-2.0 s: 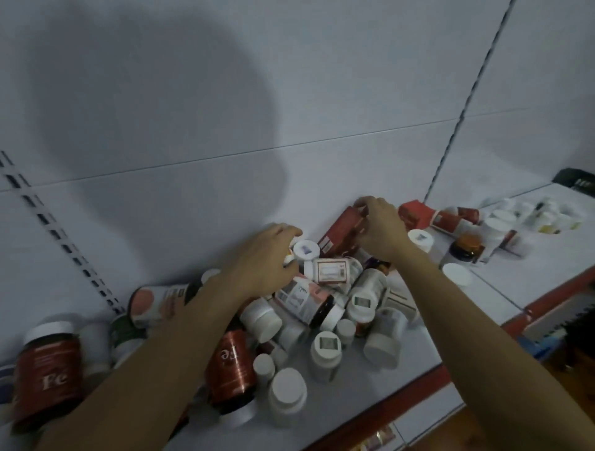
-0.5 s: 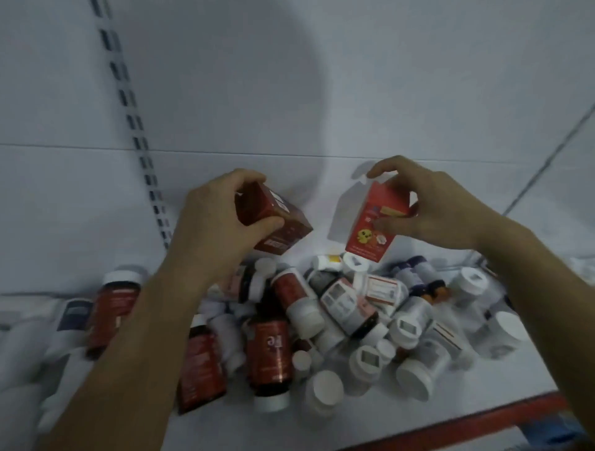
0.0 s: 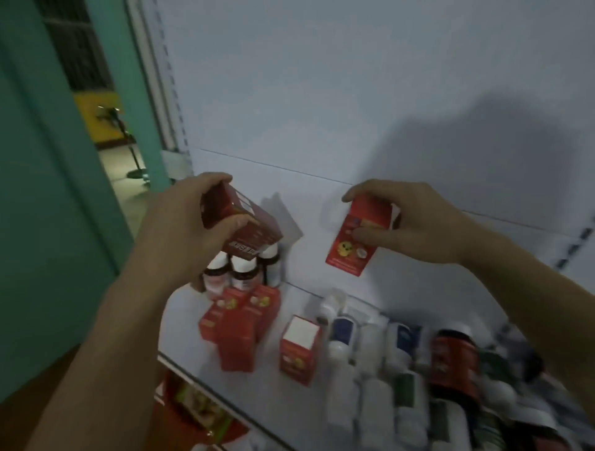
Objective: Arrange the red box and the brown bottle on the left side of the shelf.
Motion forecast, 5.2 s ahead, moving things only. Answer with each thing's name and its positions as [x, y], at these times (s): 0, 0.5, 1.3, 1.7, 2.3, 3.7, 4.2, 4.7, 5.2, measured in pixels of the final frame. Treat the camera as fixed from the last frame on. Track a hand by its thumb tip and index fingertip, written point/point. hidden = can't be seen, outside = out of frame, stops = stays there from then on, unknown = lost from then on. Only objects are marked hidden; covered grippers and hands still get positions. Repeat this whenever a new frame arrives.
dark red box: [244, 223] [161, 284] [173, 267] stops
small red box: [359, 234] [275, 267] [300, 264] stops
small red box: [219, 312] [219, 312] [219, 312] [216, 309] [236, 298] hidden [274, 285] stops
small red box: [262, 307] [262, 307] [262, 307] [268, 300] [278, 289] hidden [304, 288] stops
small red box: [237, 339] [237, 339] [237, 339] [237, 339] [237, 339] [280, 329] stops
brown bottle with red Fe label: [454, 364] [454, 364] [454, 364] [454, 364] [454, 364] [454, 364] [454, 364] [455, 349] [210, 317]
brown bottle with pink and white label: [576, 386] [576, 386] [576, 386] [576, 386] [576, 386] [576, 386] [576, 386] [554, 375] [299, 287]
left hand: [244, 220]/[232, 179] [167, 271]/[163, 244] [198, 303]/[202, 284] [217, 332]/[220, 297] [239, 300]/[252, 280] [297, 317]/[307, 295] [454, 331]/[442, 315] [454, 314]/[439, 304] [229, 273]/[208, 267]
right hand: [355, 233]/[348, 204] [266, 264]/[262, 246] [268, 310]/[244, 296] [261, 318]/[238, 300] [280, 297]/[284, 275] [353, 344]/[355, 317] [537, 413]/[541, 387] [562, 395]/[579, 361] [302, 254]/[302, 239]

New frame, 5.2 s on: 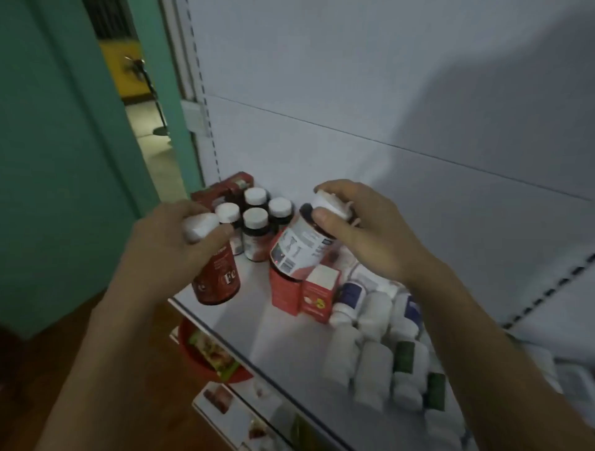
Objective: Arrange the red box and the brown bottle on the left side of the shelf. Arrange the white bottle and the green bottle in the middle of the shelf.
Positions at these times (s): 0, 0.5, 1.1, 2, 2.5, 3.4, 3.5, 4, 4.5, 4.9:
brown bottle with red Fe label: [214, 265] [222, 248] [218, 237] stops
brown bottle with pink and white label: [305, 242] [249, 252] [253, 245] stops
brown bottle with red Fe label: hidden hidden hidden outside [543, 409] [191, 275] [199, 276] [212, 272] stops
brown bottle with red Fe label: hidden hidden hidden outside outside [246, 273] [246, 276] stops
left hand: [236, 223]/[216, 217] [226, 255]/[225, 238] [329, 238]/[334, 221] outside/[575, 423] [587, 409]/[536, 366] [209, 274]/[196, 238] [214, 279]/[203, 240] [222, 247]/[231, 219] [413, 310]/[425, 283] [373, 403]/[370, 354]
right hand: [313, 209]/[314, 194] [248, 248]/[246, 227] [384, 267]/[385, 246] outside outside [237, 279]/[232, 239] [240, 285]/[229, 247] [294, 243]/[299, 238] [486, 348]/[489, 327] [413, 404]/[413, 357]

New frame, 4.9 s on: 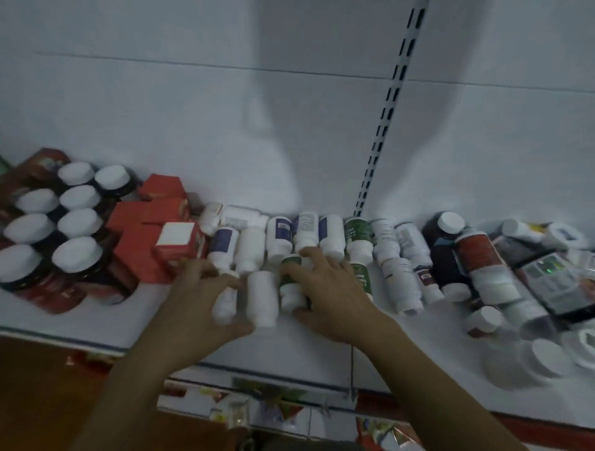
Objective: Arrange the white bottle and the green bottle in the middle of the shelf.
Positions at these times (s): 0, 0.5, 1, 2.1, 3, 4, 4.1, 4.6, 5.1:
white bottle with blue label: [224, 299] [223, 296] [232, 291] [296, 280] [334, 282] [329, 284] stops
white bottle with blue label: [262, 298] [262, 298] [262, 298] [324, 292] [344, 315] [341, 319] stops
white bottle with green label: [292, 284] [302, 265] [314, 260] [341, 254] stops
white bottle with green label: [331, 311] [331, 311] [331, 311] hidden [392, 301] [374, 314] stops
white bottle with blue label: [222, 246] [222, 246] [222, 246] [222, 246] [222, 246] hidden hidden [267, 275] [271, 277]
white bottle with blue label: [250, 247] [250, 247] [250, 247] [250, 247] [250, 247] [249, 253] [250, 253] [308, 191] [350, 186]
white bottle with blue label: [244, 218] [244, 218] [244, 218] [244, 218] [244, 218] [244, 218] [244, 218] [244, 218] [282, 226]
left hand: [255, 328]/[245, 288] [231, 321]/[221, 283] [240, 293]/[236, 276] [313, 302]/[305, 242] [355, 354]/[334, 244] [226, 280]/[237, 231] [227, 276]/[238, 231] [274, 297]/[276, 273] [258, 223]/[257, 214]
right hand: [295, 311]/[287, 273] [300, 277]/[294, 259] [297, 268]/[293, 244] [309, 294]/[327, 266] [402, 311]/[394, 282] [244, 280]/[244, 221] [246, 280]/[248, 222] [317, 205]/[299, 182] [338, 188]/[351, 169]

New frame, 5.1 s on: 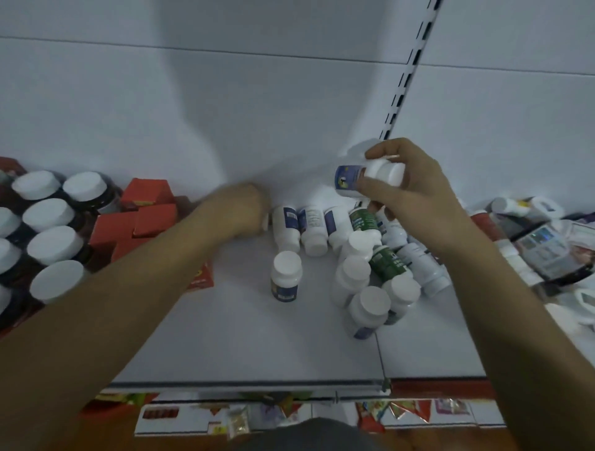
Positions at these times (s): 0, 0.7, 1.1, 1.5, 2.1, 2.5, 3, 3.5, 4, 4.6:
white bottle with blue label: [368, 177] [459, 300] [480, 298] [480, 298] [480, 298] [480, 298] [480, 298] [480, 298] hidden hidden
white bottle with blue label: [295, 225] [421, 238] [470, 287] [456, 308] [451, 306] [451, 306] [451, 306] [451, 306] hidden hidden
white bottle with red label: [488, 240] [488, 240] [488, 240] [488, 240] outside outside outside [493, 205] [388, 195] [215, 198]
white jar with sticker on lid: hidden hidden [539, 279] [539, 279] [539, 279] [529, 279] [545, 224] [316, 241] [253, 278] [252, 279]
left hand: [261, 223]/[257, 213] [433, 249]/[421, 219] [473, 300]/[474, 275] [454, 312]/[474, 285] [512, 250]/[517, 234] [499, 283]/[526, 269] [530, 243]/[536, 208] [329, 265]/[311, 222] [265, 288]/[261, 254] [187, 283]/[187, 246]
right hand: [359, 179]/[370, 158] [443, 308]/[457, 275] [571, 290]/[579, 272] [539, 256]/[539, 242] outside outside outside [483, 188]/[483, 170] [393, 174]/[388, 150] [231, 185]/[214, 163]

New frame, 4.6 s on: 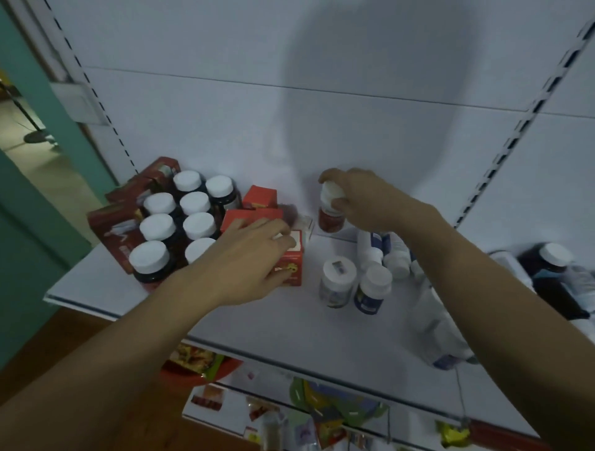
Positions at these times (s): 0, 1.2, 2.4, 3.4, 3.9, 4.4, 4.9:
white bottle with red label: [332, 207] [318, 212] stops
white bottle with orange-edged label: [303, 229] hidden [446, 252] hidden hidden hidden hidden
left hand: [293, 274]/[295, 244] [307, 230]/[320, 219] [454, 248]/[468, 236] outside outside outside outside
right hand: [336, 200]/[323, 180] [342, 227]/[342, 189] [534, 271]/[527, 262] outside outside outside outside

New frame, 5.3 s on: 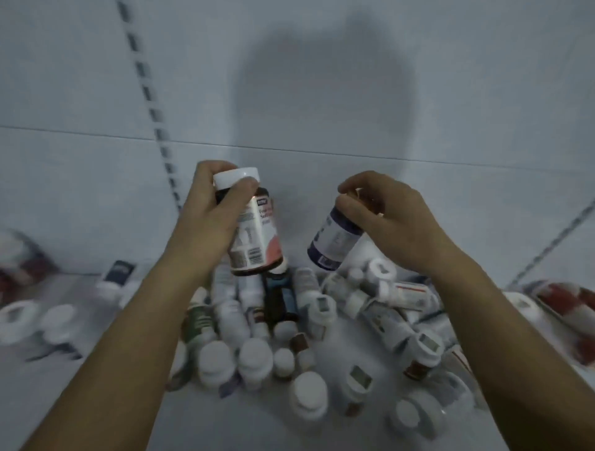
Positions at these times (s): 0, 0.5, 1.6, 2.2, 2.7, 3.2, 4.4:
white bottle with blue label: [63, 330] [63, 330] [63, 330] [100, 319] hidden hidden hidden
white jar with sticker on lid: [22, 327] [22, 327] [7, 338] [17, 288] stops
brown bottle with pink and white label: [248, 223] outside outside stops
blue bottle with orange cap: [338, 234] outside [36, 258] stops
white jar with orange-framed label: [407, 296] [407, 296] [407, 296] [407, 296] [407, 296] [414, 298] [354, 274]
white jar with sticker on lid: hidden hidden hidden hidden hidden [446, 333] [427, 319]
left hand: [254, 180]/[242, 176] outside [13, 329]/[49, 292] [98, 322]/[122, 299] [142, 283]/[189, 254] [388, 317]/[415, 318] [386, 291]/[384, 253]
right hand: [340, 195]/[339, 193] outside [87, 265]/[89, 246] [165, 283]/[165, 268] [229, 297]/[230, 283] [480, 325]/[465, 321] [431, 340]/[408, 305]

